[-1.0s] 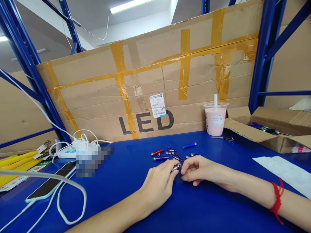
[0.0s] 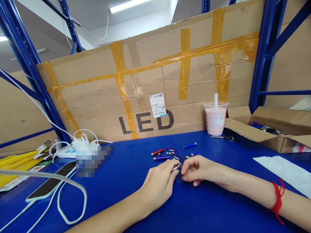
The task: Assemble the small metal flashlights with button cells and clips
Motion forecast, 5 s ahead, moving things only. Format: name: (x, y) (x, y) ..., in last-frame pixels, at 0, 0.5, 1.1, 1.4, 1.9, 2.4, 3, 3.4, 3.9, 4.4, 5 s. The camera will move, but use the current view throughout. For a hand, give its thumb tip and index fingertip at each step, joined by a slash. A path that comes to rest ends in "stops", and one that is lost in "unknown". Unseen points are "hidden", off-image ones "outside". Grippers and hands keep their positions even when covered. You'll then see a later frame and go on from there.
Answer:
right hand: (182, 181)/(181, 175) (182, 181)/(182, 176) (182, 181)/(182, 176) (182, 181)/(181, 176) (182, 180)/(181, 176) (182, 181)/(182, 176) (181, 178)/(182, 174) (178, 158)/(178, 160) (177, 163)/(179, 164) (176, 164)/(178, 165) (175, 166)/(179, 166)

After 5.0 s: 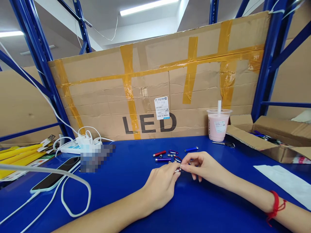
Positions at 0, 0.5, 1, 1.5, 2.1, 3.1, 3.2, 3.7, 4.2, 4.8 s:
small red metal flashlight: (177, 170) (178, 172) (179, 171) (177, 171) (180, 174) (179, 173) (179, 172) (176, 168) (172, 164) (170, 164)
left hand: (177, 172)/(181, 174) (178, 174)/(180, 175) (179, 174)/(181, 174) (178, 173)/(180, 174) (181, 176)/(188, 173) (181, 174)/(189, 172) (181, 173)/(190, 172) (177, 169)/(184, 167) (174, 164)/(178, 159) (173, 164)/(176, 160)
right hand: (178, 168)/(181, 168) (179, 171)/(183, 171) (180, 170)/(185, 172) (179, 172)/(184, 171) (182, 175)/(191, 179) (182, 170)/(190, 186) (181, 169)/(189, 185) (180, 165)/(183, 177) (179, 161)/(179, 163) (181, 164)/(177, 161)

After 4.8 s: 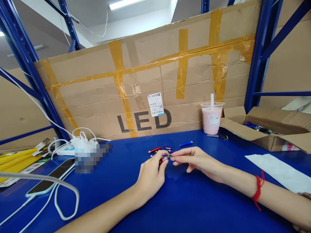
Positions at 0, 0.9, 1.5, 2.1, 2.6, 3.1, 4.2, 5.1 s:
left hand: (165, 159)/(169, 155) (166, 160)/(171, 156) (167, 162)/(172, 157) (167, 162)/(173, 157) (168, 162)/(173, 158) (168, 162)/(173, 158) (169, 163)/(174, 159) (170, 164)/(174, 161)
right hand: (173, 158)/(169, 156) (173, 165)/(170, 170) (174, 170)/(171, 176) (174, 163)/(173, 170) (173, 166)/(172, 170) (173, 167)/(173, 172) (182, 191)/(181, 186) (174, 175)/(176, 173)

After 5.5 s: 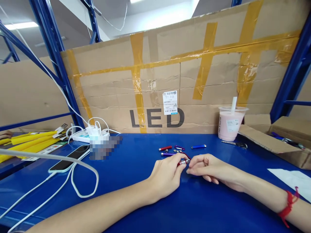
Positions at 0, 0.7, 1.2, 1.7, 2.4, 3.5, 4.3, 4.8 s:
right hand: (187, 172)/(189, 170) (188, 154)/(188, 161) (187, 160)/(190, 166) (187, 160)/(191, 166) (187, 160)/(191, 166) (188, 163)/(191, 167) stops

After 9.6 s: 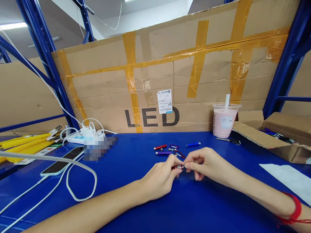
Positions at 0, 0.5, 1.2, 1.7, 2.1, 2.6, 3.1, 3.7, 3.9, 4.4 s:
small red metal flashlight: (177, 167) (177, 165) (177, 161) (178, 160) (179, 163) (182, 170) (180, 170) (178, 165) (177, 162) (178, 160)
left hand: (178, 170)/(183, 167) (178, 167)/(183, 164) (177, 163)/(183, 160) (178, 161)/(183, 161) (181, 165)/(185, 169) (182, 171)/(187, 176) (181, 170)/(185, 176) (179, 166)/(184, 167) (178, 164)/(184, 165) (178, 162)/(183, 162)
right hand: (181, 165)/(185, 171) (182, 163)/(185, 169) (182, 158)/(183, 164) (182, 158)/(185, 163) (183, 163)/(185, 166) (184, 171)/(190, 182) (180, 170)/(190, 183) (179, 165)/(187, 177) (179, 163)/(187, 174) (184, 162)/(183, 160)

